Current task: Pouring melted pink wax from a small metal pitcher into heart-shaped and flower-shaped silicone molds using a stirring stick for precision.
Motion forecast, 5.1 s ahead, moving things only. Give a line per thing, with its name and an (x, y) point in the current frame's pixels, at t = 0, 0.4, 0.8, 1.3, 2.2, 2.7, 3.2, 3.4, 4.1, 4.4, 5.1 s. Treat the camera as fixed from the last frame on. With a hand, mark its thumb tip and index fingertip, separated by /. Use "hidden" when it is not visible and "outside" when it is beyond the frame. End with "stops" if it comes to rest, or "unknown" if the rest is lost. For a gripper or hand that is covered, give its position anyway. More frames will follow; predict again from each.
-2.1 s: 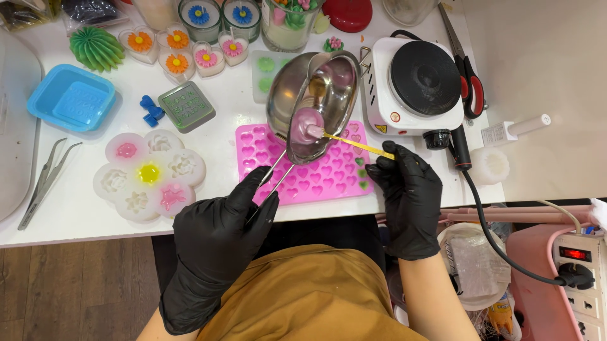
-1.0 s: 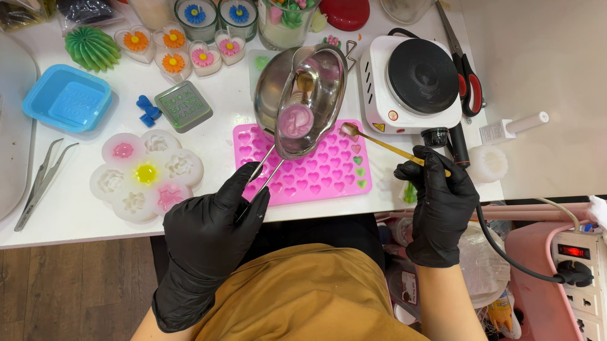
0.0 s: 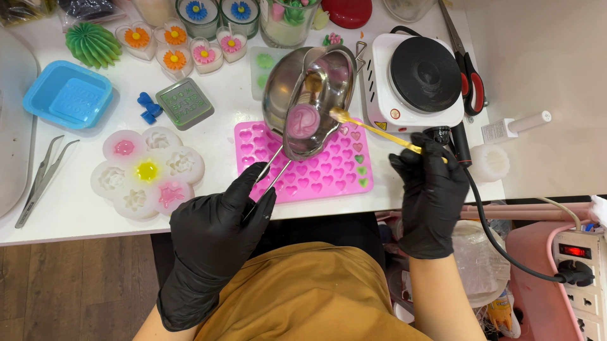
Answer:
long thin gold spoon: (387, 135) (361, 143) (356, 144) (387, 150) (398, 160) (387, 142) (357, 143) (367, 146) (397, 158) (398, 162) (372, 143)
right hand: (433, 149)/(426, 139) (397, 149)/(387, 139) (406, 154)/(394, 147) (439, 164)/(430, 156) (439, 175)/(432, 162) (434, 157)/(427, 146) (406, 156)/(395, 148) (419, 160)/(409, 152) (443, 172)/(433, 162) (438, 174)/(429, 164) (415, 154)/(407, 143)

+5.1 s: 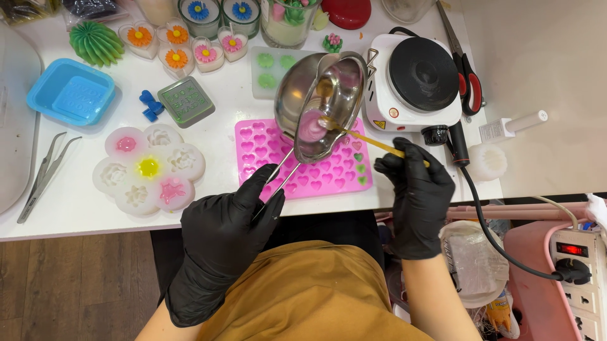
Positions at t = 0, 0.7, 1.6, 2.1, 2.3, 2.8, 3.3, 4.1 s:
steel melting pot with wire handle: (321, 103) (313, 98) (313, 100) (317, 101) (319, 102) (316, 103) (309, 97) (311, 98)
long thin gold spoon: (372, 143) (382, 149) (399, 159) (391, 144) (374, 142) (360, 144) (388, 152) (399, 159)
right hand: (414, 154)/(406, 143) (434, 165)/(422, 156) (442, 173)/(436, 163) (441, 161)/(430, 152) (414, 155)/(408, 143) (410, 158)/(400, 149) (438, 169)/(429, 160) (440, 175)/(434, 163)

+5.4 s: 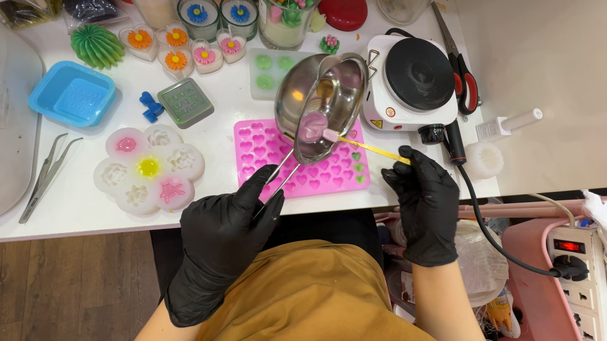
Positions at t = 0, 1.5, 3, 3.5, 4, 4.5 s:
long thin gold spoon: (368, 148) (383, 147) (397, 170) (387, 148) (361, 147) (384, 157)
right hand: (420, 161)/(409, 153) (425, 160)/(417, 150) (438, 183)/(430, 171) (439, 166)/(428, 156) (408, 160)/(399, 151) (434, 173)/(424, 164)

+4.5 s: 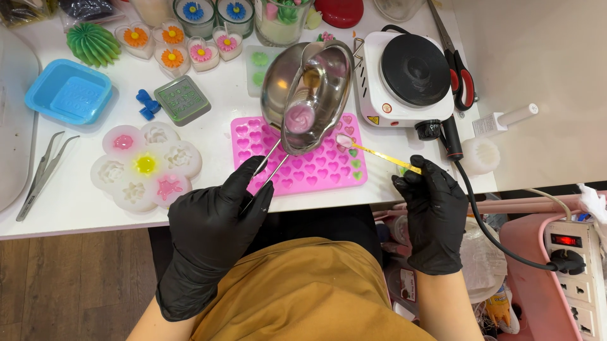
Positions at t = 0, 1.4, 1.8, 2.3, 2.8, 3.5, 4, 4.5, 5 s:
steel melting pot with wire handle: (306, 95) (324, 103) (330, 108) (310, 95) (313, 97) (313, 98) (319, 99) (329, 107) (320, 103)
long thin gold spoon: (380, 155) (385, 139) (357, 145) (380, 153) (390, 162) (395, 165) (385, 135) (357, 148) (388, 165)
left hand: (264, 186)/(258, 154) (277, 194)/(271, 161) (280, 197)/(275, 164) (266, 187)/(261, 154) (269, 188)/(264, 155) (268, 188)/(264, 155) (272, 192)/(266, 158) (277, 198)/(273, 163) (272, 195)/(266, 161)
right hand: (430, 170)/(420, 161) (424, 153)/(417, 143) (404, 157)/(395, 148) (430, 168)/(420, 160) (432, 173)/(421, 165) (433, 183)/(430, 168) (434, 154)/(427, 144) (404, 158)/(393, 150) (440, 182)/(429, 171)

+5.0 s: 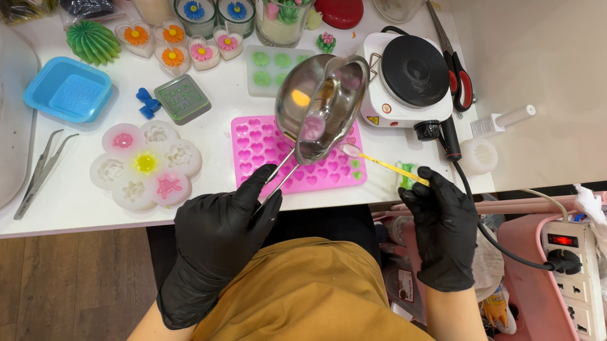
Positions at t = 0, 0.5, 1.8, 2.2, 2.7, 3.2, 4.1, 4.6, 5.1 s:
steel melting pot with wire handle: (322, 104) (319, 101) (337, 114) (331, 111) (340, 116) (326, 106) (318, 102) (328, 108) (331, 109)
long thin gold spoon: (387, 166) (394, 173) (376, 151) (364, 153) (361, 155) (380, 161) (394, 175) (383, 146) (352, 150)
left hand: (273, 195)/(268, 162) (270, 194)/(266, 161) (285, 203)/(280, 168) (279, 199)/(276, 164) (285, 202)/(283, 167) (276, 195)/(272, 162) (269, 193)/(265, 159) (275, 198)/(273, 163) (278, 197)/(275, 162)
right hand: (438, 183)/(427, 172) (434, 188)/(428, 176) (412, 161)/(403, 151) (414, 165)/(403, 157) (407, 167)/(398, 158) (426, 176)/(416, 166) (432, 190)/(425, 177) (423, 163)/(414, 151) (396, 160)/(388, 153)

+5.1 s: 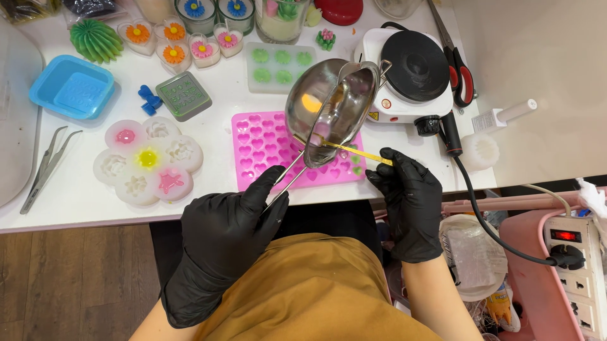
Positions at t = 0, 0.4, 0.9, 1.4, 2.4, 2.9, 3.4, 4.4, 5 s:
steel melting pot with wire handle: (332, 109) (323, 105) (323, 104) (324, 105) (325, 108) (319, 106) stops
long thin gold spoon: (354, 151) (381, 159) (396, 171) (391, 155) (362, 149) (387, 164) (396, 167) (394, 160) (398, 151)
right hand: (398, 160)/(390, 153) (429, 174)/(419, 164) (439, 182)/(430, 171) (434, 172)/(428, 162) (411, 154)/(398, 151) (437, 173)/(423, 167) (437, 175)/(425, 167) (436, 169)/(428, 160) (442, 163)/(433, 155)

